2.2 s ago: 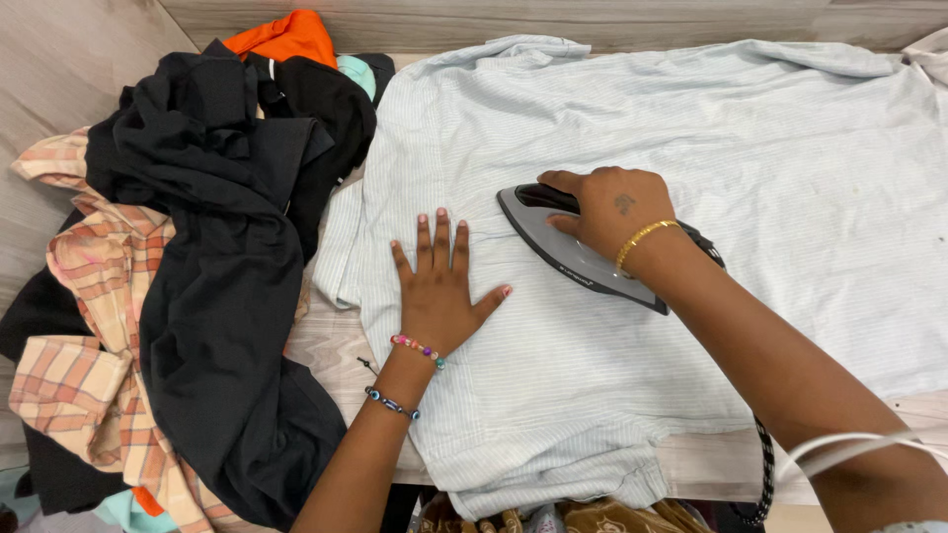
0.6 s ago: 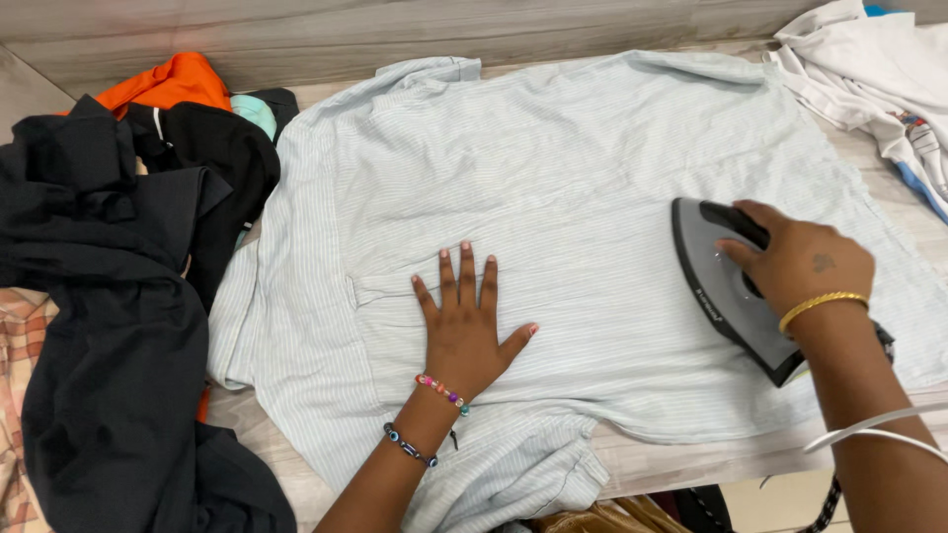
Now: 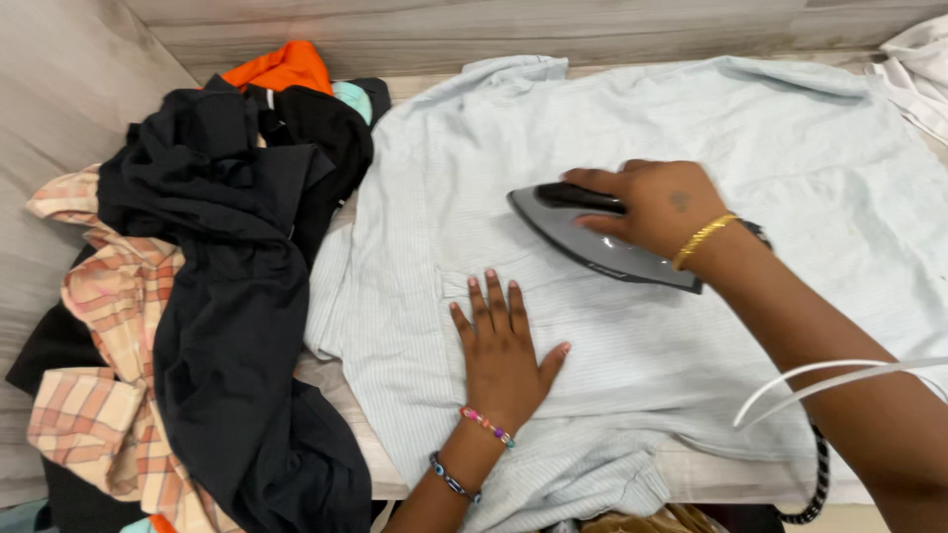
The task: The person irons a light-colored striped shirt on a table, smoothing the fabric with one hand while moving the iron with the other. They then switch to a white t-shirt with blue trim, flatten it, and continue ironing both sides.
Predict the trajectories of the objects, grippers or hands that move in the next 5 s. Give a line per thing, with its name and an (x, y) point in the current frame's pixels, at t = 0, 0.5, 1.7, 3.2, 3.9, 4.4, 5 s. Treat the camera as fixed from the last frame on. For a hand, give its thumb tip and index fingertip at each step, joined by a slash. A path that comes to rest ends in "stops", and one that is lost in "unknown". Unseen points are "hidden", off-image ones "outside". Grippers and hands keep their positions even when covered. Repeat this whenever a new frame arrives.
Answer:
grey and black iron: (610, 237) (597, 228) (548, 216) (706, 157) (733, 172) (796, 159) (812, 171)
light blue striped shirt: (637, 281) (637, 281) (661, 300) (631, 271) (650, 289) stops
left hand: (566, 340)/(506, 280) (575, 386)/(523, 320) (489, 230)/(475, 187) (507, 219)/(462, 167) (568, 233)/(536, 177) unknown
right hand: (583, 222)/(575, 171) (565, 206)/(566, 166) (516, 194)/(516, 155) (680, 115)/(696, 85) (706, 137)/(721, 99) (780, 119)/(800, 87) (794, 130)/(817, 96)

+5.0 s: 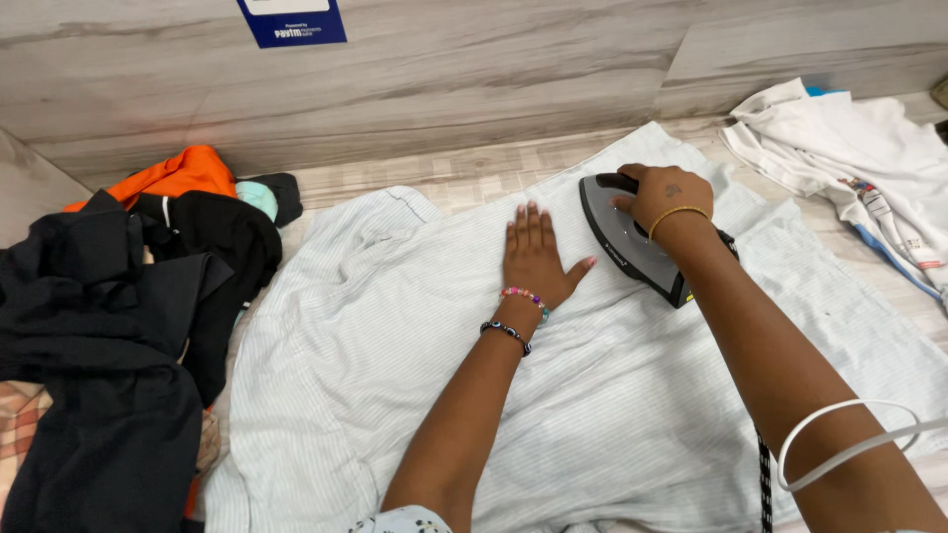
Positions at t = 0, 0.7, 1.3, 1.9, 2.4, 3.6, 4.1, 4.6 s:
grey and black iron: (640, 234) (695, 182) (660, 306) (791, 314) hidden (462, 323) (487, 297) (535, 311)
light blue striped shirt: (548, 370) (548, 370) (552, 357) (552, 368) (595, 408) (557, 421) (540, 410) (553, 424)
left hand: (597, 255)/(547, 203) (585, 260)/(533, 213) (544, 236)/(494, 195) (616, 321)/(575, 265) (659, 396)/(651, 357) (487, 428)/(466, 375) (383, 263)/(370, 265) (434, 233)/(430, 227)
right hand: (614, 205)/(625, 175) (681, 146)/(699, 120) (625, 277)/(622, 238) (762, 276)/(788, 247) unknown

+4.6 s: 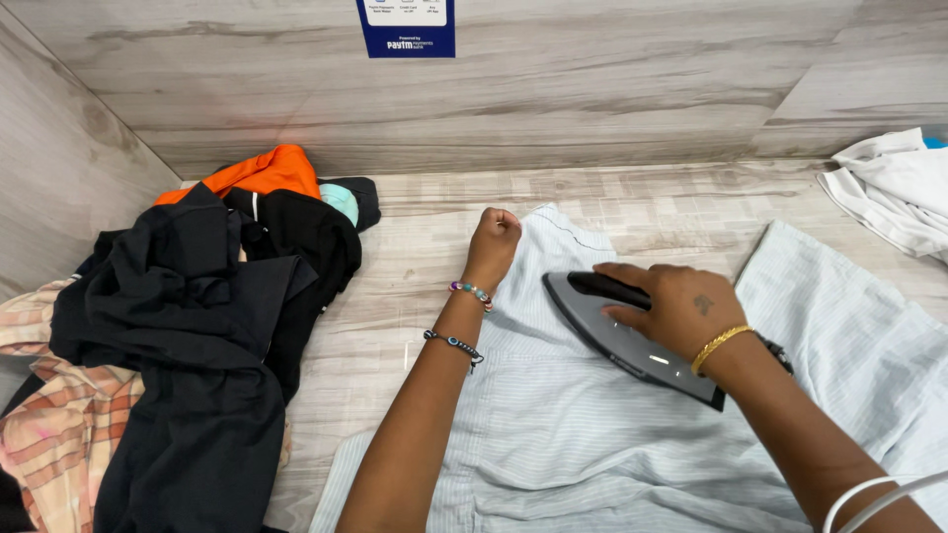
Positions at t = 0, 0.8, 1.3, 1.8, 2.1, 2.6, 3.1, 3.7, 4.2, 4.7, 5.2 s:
grey and black iron: (637, 333) (573, 298) (593, 273) (589, 255) (591, 253) (593, 256) (625, 256) (616, 254) (610, 250) (599, 245) (576, 232)
light blue striped shirt: (622, 452) (649, 452) (645, 451) (645, 451) (645, 451) (645, 451) (645, 451) (635, 435) (643, 424) (646, 422) (639, 425)
left hand: (521, 228)/(518, 221) (574, 387)/(561, 376) (575, 379)/(559, 374) (579, 380)/(557, 374) (552, 355)/(533, 335) (557, 365)/(552, 323) (553, 364)/(545, 320) (500, 212)/(486, 204) (488, 203)/(481, 210) (466, 197)/(462, 206) (461, 204)/(455, 211)
right hand: (605, 312)/(600, 268) (541, 282)/(534, 243) (562, 247)/(569, 212) (562, 229)/(569, 198) (567, 223)/(576, 191) (567, 234)/(569, 201) (589, 229)/(595, 197) (587, 233)/(586, 198) (583, 234)/(579, 199) (569, 230)/(566, 194) (546, 216)/(546, 179)

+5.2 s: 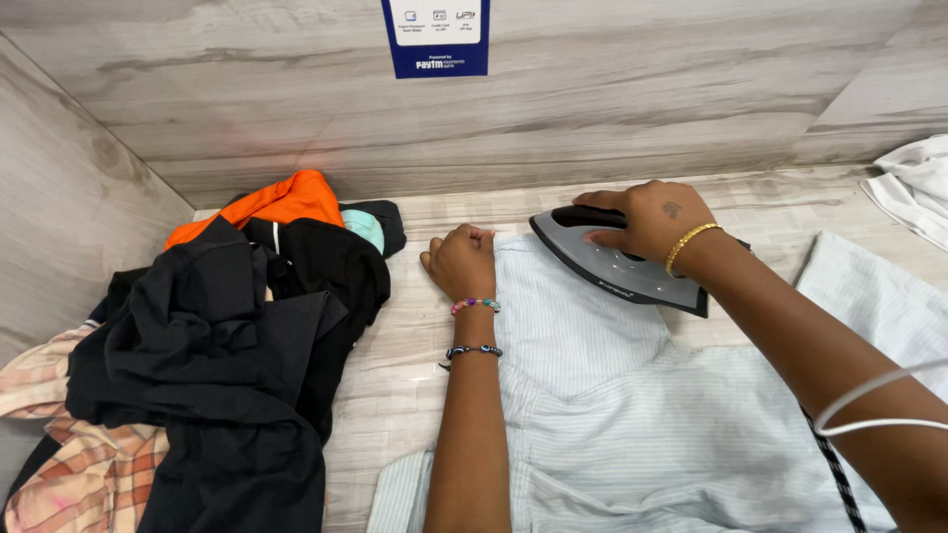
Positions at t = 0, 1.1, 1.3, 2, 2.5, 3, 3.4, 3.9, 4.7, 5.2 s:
grey and black iron: (622, 259) (626, 269) (636, 268) (570, 271) (576, 270) (703, 263) (811, 317) stops
light blue striped shirt: (696, 459) (696, 459) (696, 459) (696, 459) (696, 459) (696, 459) (696, 459) (715, 498) (635, 498) (592, 461)
left hand: (490, 233)/(484, 241) (487, 226)/(482, 238) (485, 224)/(481, 236) (476, 227)/(473, 236) (464, 236)/(454, 227) (465, 236)/(456, 225) (466, 260)/(447, 234) outside/(521, 521) outside/(420, 494) (174, 485)/(271, 435)
right hand: (588, 244)/(584, 204) (582, 256)/(576, 216) (594, 254)/(589, 215) (549, 261)/(538, 224) (549, 253)/(546, 218) (658, 242)/(659, 201) (661, 263)/(669, 206) (606, 399)/(610, 339) (803, 404)/(825, 357) (813, 399)/(797, 353)

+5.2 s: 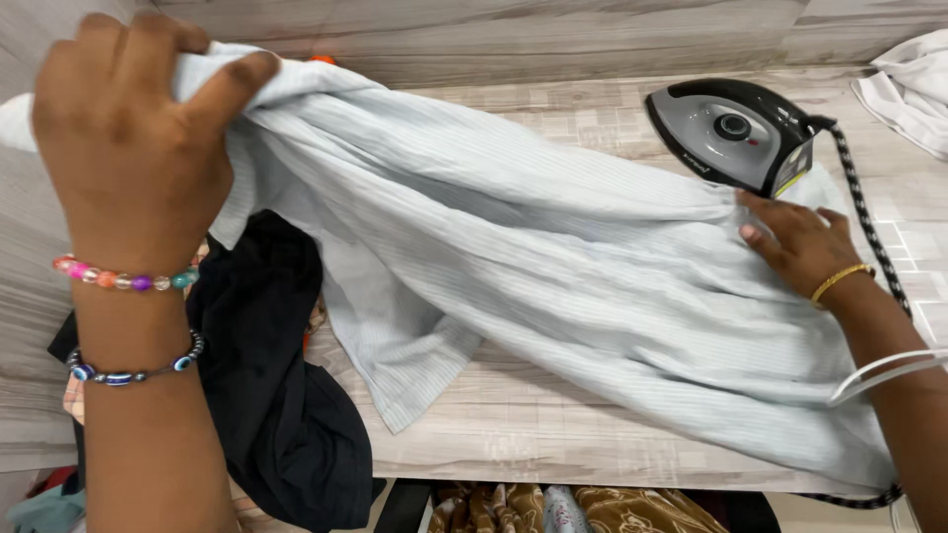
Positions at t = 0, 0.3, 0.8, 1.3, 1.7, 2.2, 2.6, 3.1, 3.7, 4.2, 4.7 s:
light blue striped shirt: (533, 252) (548, 294) (406, 314) (222, 327) (263, 231) (287, 248) (229, 237) stops
white t-shirt with blue trim: (910, 92) (910, 92) (910, 92) (910, 92) (910, 92) (910, 92) (910, 92) (910, 92) outside outside (618, 247)
left hand: (185, 104)/(251, 82) (213, 128)/(273, 104) (144, 68)/(195, 26) (152, 76)/(167, 58) (221, 31)/(226, 26) (252, 75)/(252, 63) (540, 198)/(545, 167) (812, 273)/(836, 253) outside outside (717, 144)/(778, 44)
right hand: (743, 229)/(742, 198) (708, 227)/(727, 195) (481, 493)/(473, 438) (267, 516)/(239, 453) (238, 443)/(233, 416) (345, 448)/(318, 428) (681, 291)/(673, 269) outside outside outside outside

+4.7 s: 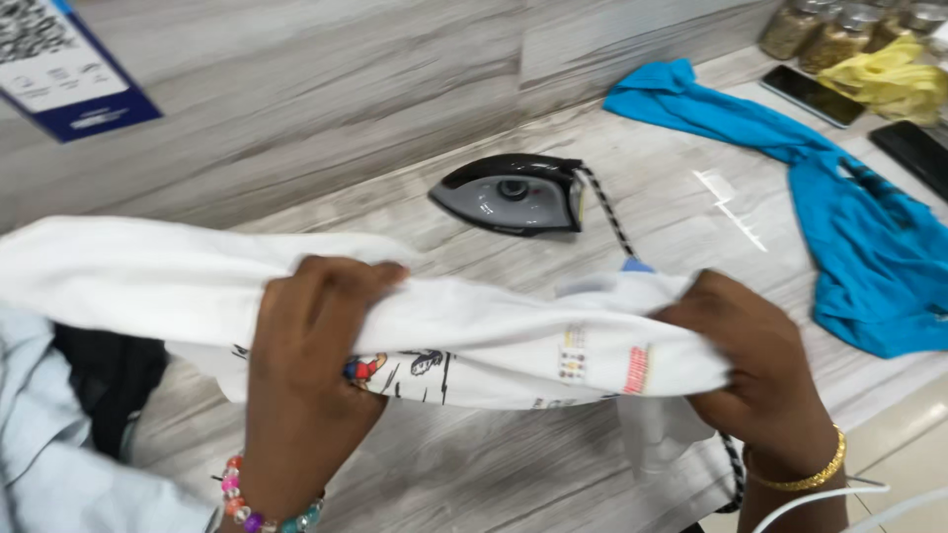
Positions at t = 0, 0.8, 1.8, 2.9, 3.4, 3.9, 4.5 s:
white t-shirt with blue trim: (459, 343) (343, 365) (345, 369) (323, 383) (322, 426) (300, 507) (343, 463)
left hand: (402, 349)/(396, 272) (313, 370)/(294, 350) (332, 436)/(294, 386) (335, 455)/(311, 412) outside/(363, 526) outside (346, 508)/(309, 445)
right hand: (663, 366)/(660, 325) (457, 304)/(446, 278) (403, 403)/(380, 350) (395, 436)/(377, 376) (447, 482)/(407, 402) (526, 403)/(522, 385) (449, 426)/(435, 375)

